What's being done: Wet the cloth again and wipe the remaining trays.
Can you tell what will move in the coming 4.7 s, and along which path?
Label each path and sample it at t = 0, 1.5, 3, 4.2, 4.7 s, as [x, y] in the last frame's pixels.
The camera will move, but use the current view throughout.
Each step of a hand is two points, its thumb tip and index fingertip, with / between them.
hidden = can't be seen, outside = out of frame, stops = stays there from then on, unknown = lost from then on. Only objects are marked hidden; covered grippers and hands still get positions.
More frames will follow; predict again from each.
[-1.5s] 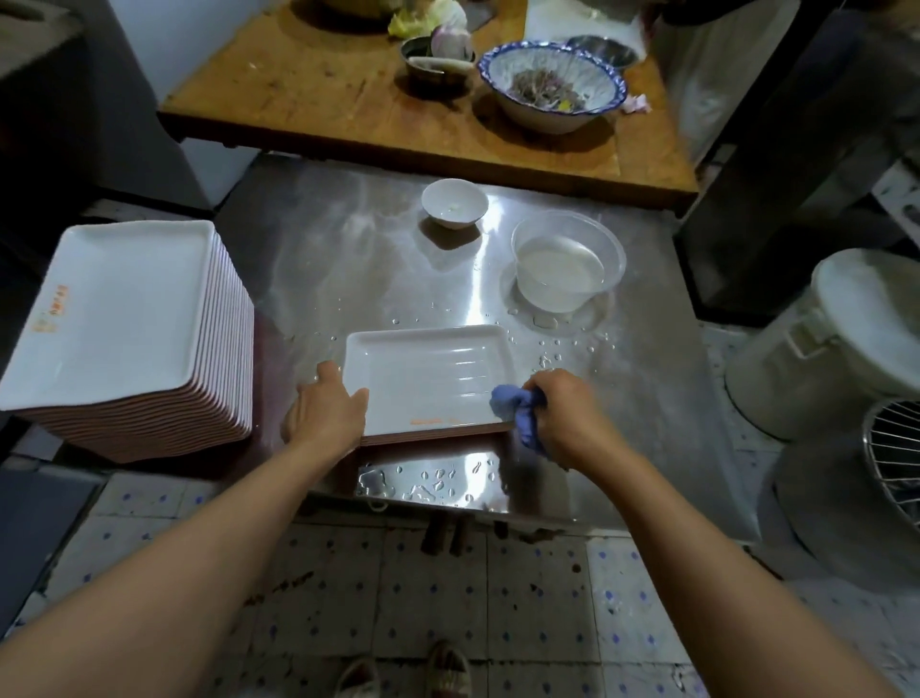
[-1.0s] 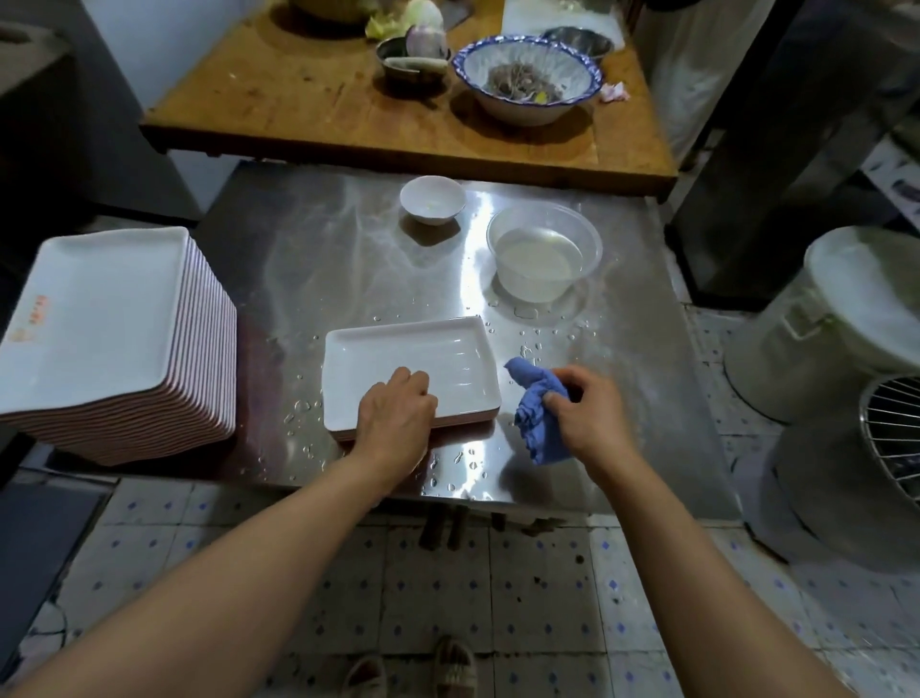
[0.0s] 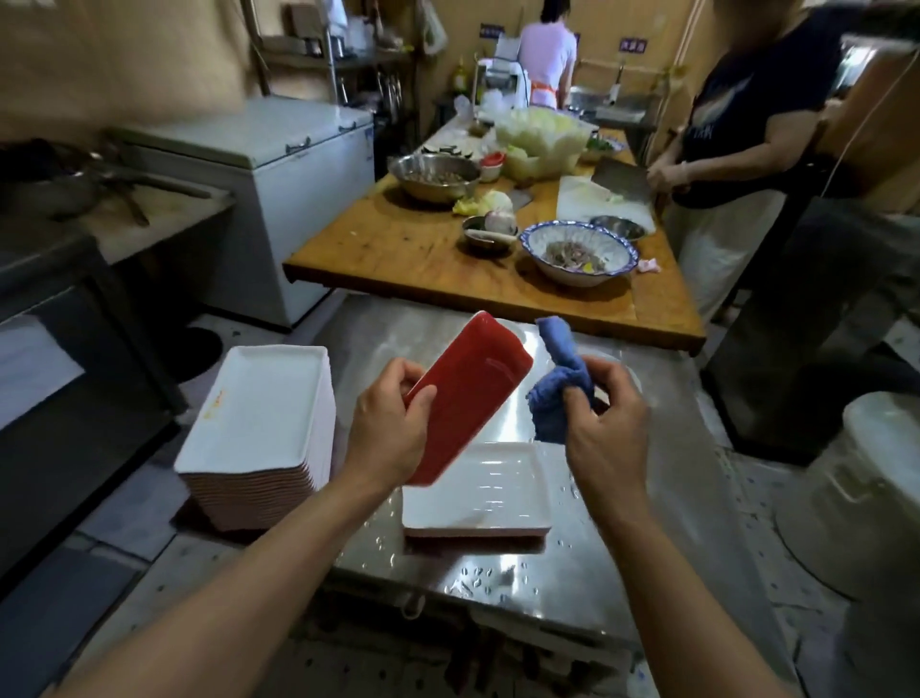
blue cloth: [558, 381] [552, 389] [421, 384] [421, 395] [364, 397]
red and white rectangular tray: [460, 396] [457, 390] [443, 368] [264, 397] [237, 394]
left hand: [427, 383]/[427, 381] [433, 336]/[431, 265] [378, 332]/[404, 355] [152, 381]/[185, 373] [239, 429]/[250, 411]
right hand: [569, 379]/[565, 358] [537, 425]/[546, 349] [418, 439]/[424, 368] [427, 367]/[401, 370] [373, 366]/[358, 370]

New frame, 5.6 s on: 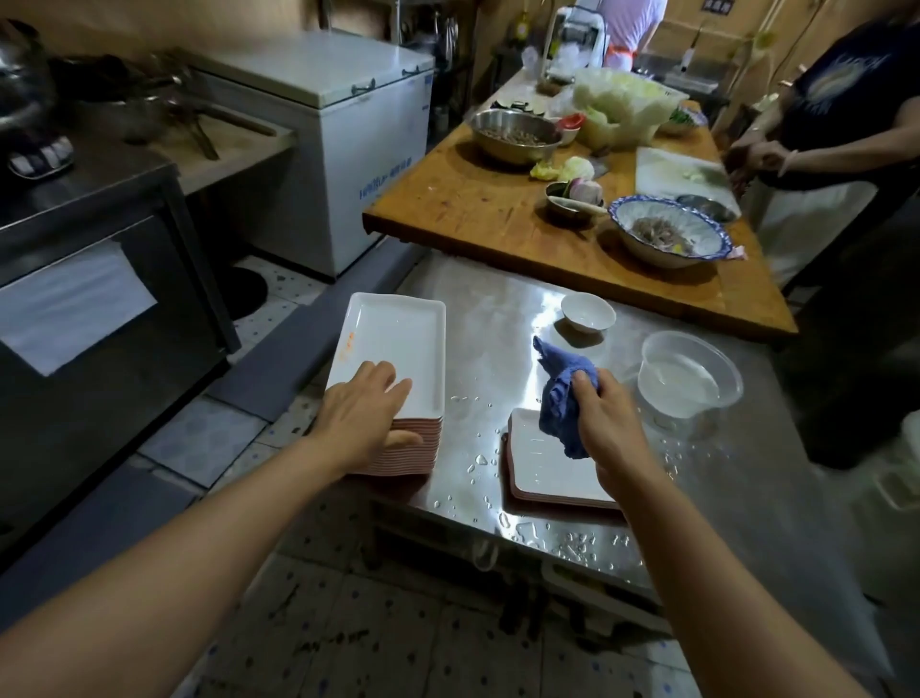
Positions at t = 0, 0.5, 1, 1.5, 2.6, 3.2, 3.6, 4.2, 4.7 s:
blue cloth: [562, 397] [600, 429] [540, 448] [570, 426] [548, 443] [540, 483] [623, 488] [585, 490] [673, 502]
left hand: [421, 431]/[405, 377] [523, 450]/[509, 412] [516, 478]/[516, 426] [511, 479]/[512, 436] [513, 484]/[520, 439] [509, 482]/[524, 436] [508, 476]/[531, 438] [504, 479]/[522, 442] [523, 469]/[515, 441]
right hand: [581, 366]/[563, 375] [609, 409]/[594, 413] [544, 465]/[531, 451] [571, 434]/[565, 422] [558, 442]/[551, 423] [543, 503]/[528, 478] [633, 495]/[623, 489] [598, 505]/[573, 484] [684, 493]/[687, 503]

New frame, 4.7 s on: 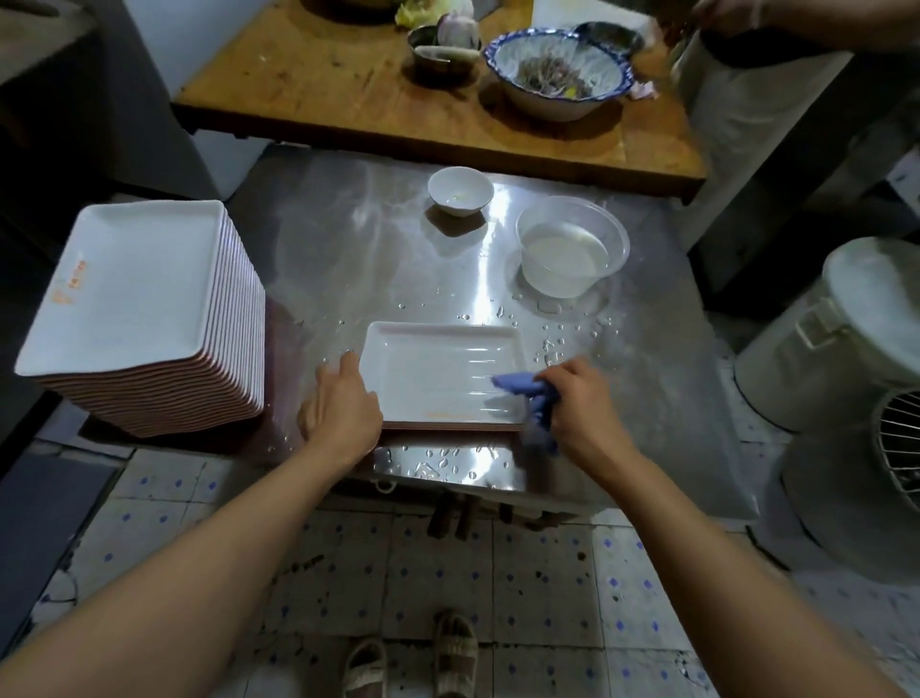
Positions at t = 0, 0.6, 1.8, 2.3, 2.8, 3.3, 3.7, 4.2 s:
blue cloth: [532, 397] [580, 393] [392, 130] [421, 245] [490, 297] [358, 190] [456, 211] [354, 298]
red and white rectangular tray: [444, 374] [445, 371] [353, 271] [358, 214] [381, 301] [393, 300] [350, 277] [365, 271]
left hand: [365, 392]/[357, 361] [443, 408]/[448, 411] [268, 202]/[287, 213] [221, 185]/[228, 182] [335, 208]/[297, 89] [336, 246]/[340, 176] [258, 253]/[259, 206] [274, 230]/[323, 269]
right hand: [543, 385]/[547, 394] [593, 392]/[580, 375] [405, 163]/[405, 55] [398, 244]/[443, 149] [474, 321]/[468, 222] [388, 229]/[321, 86] [480, 255]/[439, 173] [337, 367]/[332, 268]

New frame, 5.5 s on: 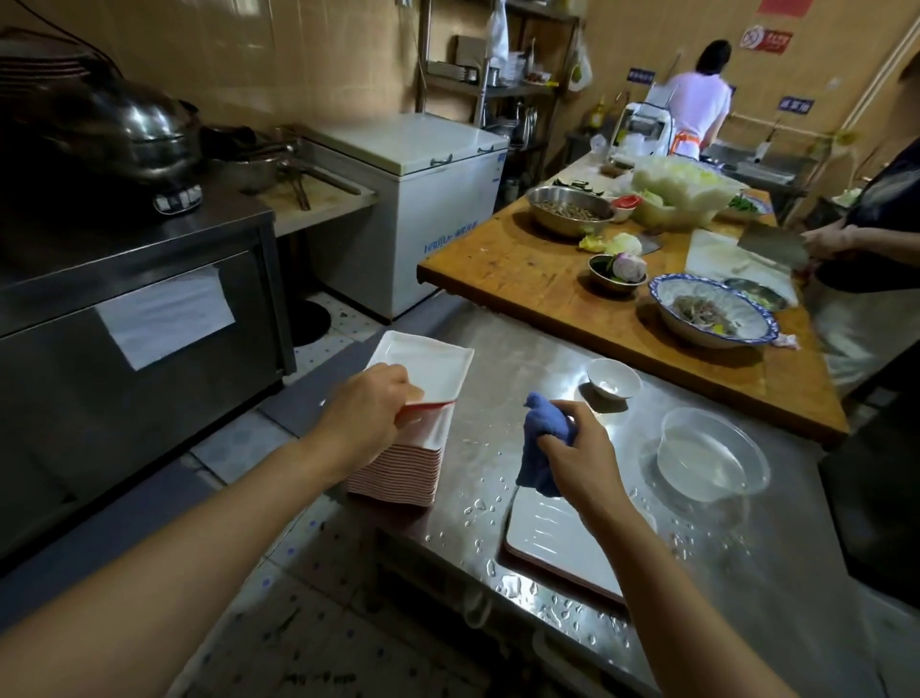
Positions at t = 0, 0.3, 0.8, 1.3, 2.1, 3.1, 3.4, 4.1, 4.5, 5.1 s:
blue cloth: [543, 442] [547, 455] [562, 471] [592, 493] [633, 519] [535, 536] [613, 573] [546, 539] [623, 540] [627, 584]
red and white rectangular tray: [414, 374] [399, 389] stops
left hand: [418, 403]/[422, 389] [393, 429]/[411, 415] [420, 458]/[417, 402] [511, 485]/[513, 451] [508, 521]/[524, 503] [504, 523]/[523, 498] [504, 523]/[524, 501] [513, 524]/[525, 503] [514, 523]/[530, 495] [512, 522]/[522, 492]
right hand: [546, 437]/[540, 412] [545, 444]/[544, 431] [559, 451]/[564, 449] [590, 484]/[593, 486] [640, 515]/[629, 522] [541, 555]/[528, 531] [625, 601]/[609, 582] [541, 553]/[537, 541] [632, 546]/[624, 533] [627, 592]/[626, 588]

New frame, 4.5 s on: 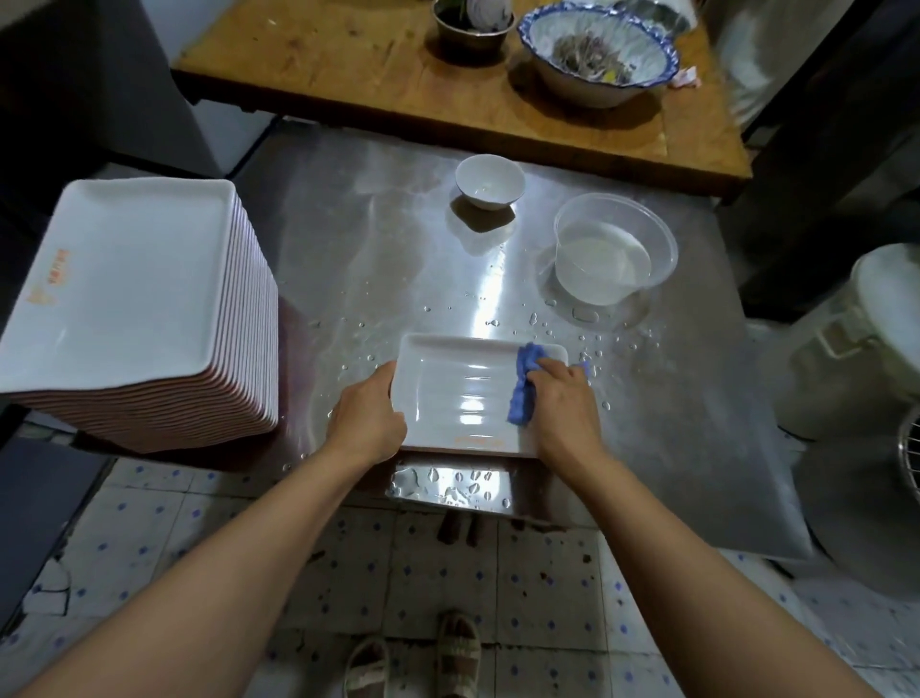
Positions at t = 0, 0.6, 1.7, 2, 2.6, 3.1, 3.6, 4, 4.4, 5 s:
blue cloth: [526, 383] [535, 435] [634, 394] [683, 300] [469, 140] [540, 224] [662, 306] [658, 213] [553, 174] [596, 233]
red and white rectangular tray: [479, 394] [479, 394] [475, 360] [482, 304] [422, 306] [438, 234] [511, 300] [518, 295] [460, 262] [434, 214]
left hand: [392, 411]/[407, 369] [388, 413]/[394, 370] [481, 380]/[485, 370] [445, 293]/[446, 287] [344, 242]/[355, 228] [327, 187]/[319, 158] [448, 167]/outside [489, 275]/[498, 117] [398, 239]/[390, 101] [355, 183]/[350, 186]
right hand: [537, 388]/[526, 374] [536, 445]/[535, 439] [649, 407]/[629, 381] [676, 316]/[700, 266] [481, 129]/outside [519, 240]/[603, 100] [617, 348]/[662, 205] [612, 247]/[627, 64] [558, 173]/[554, 10] [565, 310]/[592, 189]

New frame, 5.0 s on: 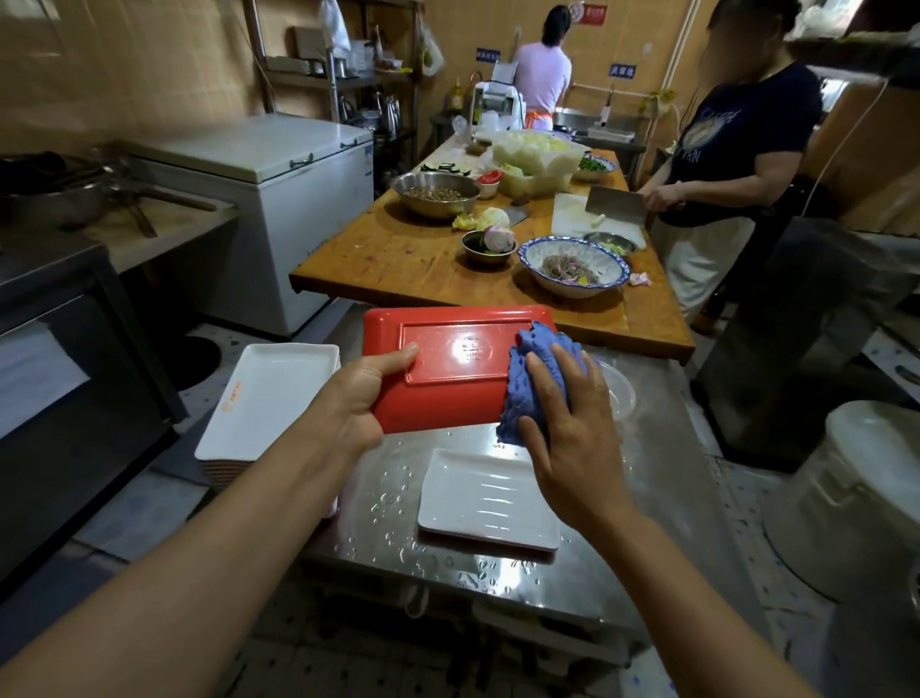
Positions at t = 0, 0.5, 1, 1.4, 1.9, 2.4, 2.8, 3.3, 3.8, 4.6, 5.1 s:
blue cloth: [535, 377] [424, 364] [451, 359] [416, 387] [413, 411] [425, 427] [450, 438] [518, 482] [526, 499] [437, 469] [461, 509]
red and white rectangular tray: [460, 367] [453, 378] [352, 381] [261, 353] [260, 396] [271, 406] [271, 396] stops
left hand: [428, 354]/[426, 355] [403, 359]/[420, 361] [292, 362]/[300, 363] [230, 357]/[221, 348] [236, 442]/[254, 434] [256, 465]/[269, 442] [307, 461]/[276, 432] [411, 494]/[406, 470] [418, 512]/[422, 495] [420, 513]/[424, 505] [406, 516]/[427, 499]
right hand: [522, 411]/[533, 358] [407, 388]/[415, 338] [455, 359]/[451, 360] [414, 375]/[407, 366] [411, 397]/[405, 384] [425, 416]/[415, 405] [449, 427]/[442, 413] [521, 485]/[528, 450] [524, 515]/[530, 513] [442, 480]/[443, 467] [469, 526]/[457, 517]

